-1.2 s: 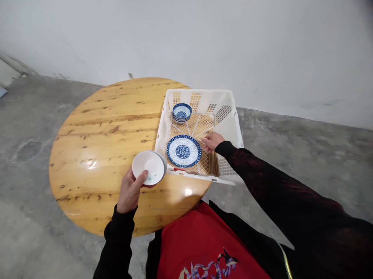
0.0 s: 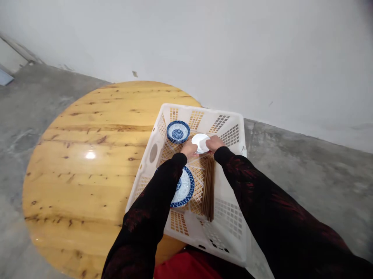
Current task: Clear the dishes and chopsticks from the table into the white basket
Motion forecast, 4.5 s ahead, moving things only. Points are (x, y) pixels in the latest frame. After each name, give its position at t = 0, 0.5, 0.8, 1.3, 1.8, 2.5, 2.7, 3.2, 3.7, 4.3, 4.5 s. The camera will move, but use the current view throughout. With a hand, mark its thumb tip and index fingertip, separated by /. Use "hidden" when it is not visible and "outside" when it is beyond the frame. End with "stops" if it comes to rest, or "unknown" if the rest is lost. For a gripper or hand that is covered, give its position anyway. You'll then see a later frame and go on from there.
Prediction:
blue patterned plate: (180, 186) (180, 186) (180, 186) (175, 184) (178, 183) (177, 178) (175, 179) (172, 181) stops

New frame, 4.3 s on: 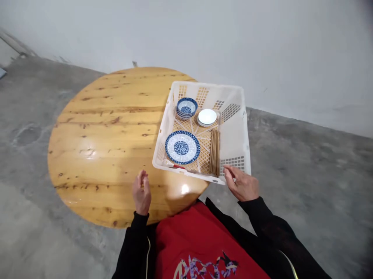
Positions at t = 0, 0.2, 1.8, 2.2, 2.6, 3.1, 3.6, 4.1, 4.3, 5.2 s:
left hand: (147, 177)/(148, 171) (153, 188)/(154, 181) (182, 199)/(182, 191) (179, 197)/(180, 190) (172, 176)/(175, 169) (171, 189)/(174, 183) (172, 196)/(174, 190) (168, 162)/(171, 157) (169, 148)/(169, 148) (170, 150)/(168, 149)
right hand: (226, 170)/(224, 167) (227, 170)/(224, 167) (227, 177)/(228, 185) (226, 176)/(225, 178) (226, 174)/(224, 176) (226, 175)/(224, 174) (225, 176)/(224, 177) (210, 148)/(208, 148) (204, 146)/(203, 147) (201, 149)/(200, 151)

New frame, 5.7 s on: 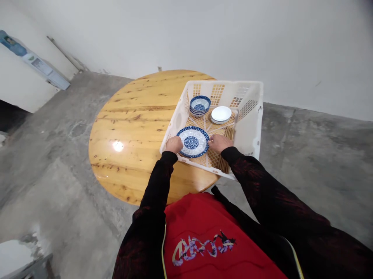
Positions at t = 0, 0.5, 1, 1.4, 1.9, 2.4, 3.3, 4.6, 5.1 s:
blue patterned plate: (192, 142) (192, 142) (192, 142) (193, 142) (193, 142) (193, 142) (193, 142) (151, 175) (146, 186)
left hand: (179, 142)/(178, 142) (179, 140)/(177, 141) (181, 140)/(177, 140) (181, 141)/(177, 140) (181, 141)/(178, 140) (181, 140)/(178, 139) (180, 139)/(178, 139) (117, 193)/(117, 181) (132, 189)/(133, 181)
right hand: (210, 142)/(211, 143) (209, 141)/(210, 141) (208, 143)/(209, 141) (209, 142)/(209, 141) (209, 142)/(210, 140) (208, 143)/(210, 142) (208, 144)/(208, 146) (174, 170)/(178, 167) (157, 184)/(162, 183)

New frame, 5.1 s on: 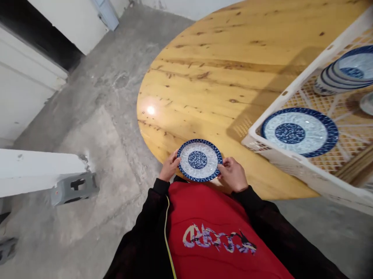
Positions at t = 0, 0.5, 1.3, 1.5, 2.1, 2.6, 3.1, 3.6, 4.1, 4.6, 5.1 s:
blue patterned plate: (199, 160) (173, 142) (172, 132) (174, 130) (175, 128) stops
left hand: (182, 157)/(182, 149) (163, 138)/(168, 133) (164, 128)/(169, 123) (166, 126)/(171, 121) (169, 123)/(172, 119) (164, 121)/(166, 120) (157, 126)/(159, 125) (163, 126)/(163, 129) unknown
right hand: (216, 165)/(221, 165) (187, 152)/(191, 153) (182, 144)/(184, 144) (183, 142)/(186, 142) (184, 140)/(187, 139) (182, 137)/(184, 140) (185, 148)/(187, 152) (184, 154)/(186, 156) (185, 154)/(187, 157) (209, 160)/(210, 164) (228, 175)/(227, 175)

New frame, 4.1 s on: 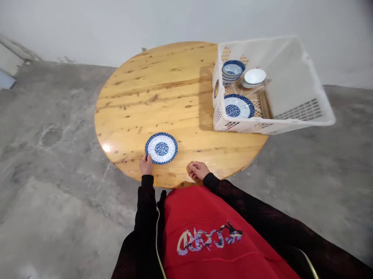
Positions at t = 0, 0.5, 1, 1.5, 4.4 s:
blue patterned bowl: (233, 69) (233, 69) (233, 69) (233, 69) (164, 150)
right hand: (187, 167)/(191, 168) (213, 157)/(215, 160) (237, 158)/(233, 160) (349, 70)/(328, 79) (174, 148)/(172, 142)

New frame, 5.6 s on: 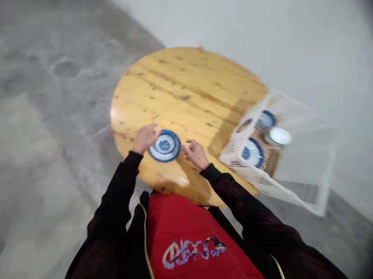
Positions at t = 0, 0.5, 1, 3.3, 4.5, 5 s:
small white bowl: (280, 136) (280, 136) (280, 136) (216, 160) (206, 169) (196, 167)
left hand: (160, 130)/(159, 126) (247, 125)/(245, 123) (285, 132)/(279, 137) (214, 158)/(208, 164) (205, 168)/(200, 174) (191, 167)/(191, 173)
right hand: (183, 146)/(183, 144) (283, 149)/(276, 149) (302, 142)/(296, 142) (267, 163)/(268, 164) unknown

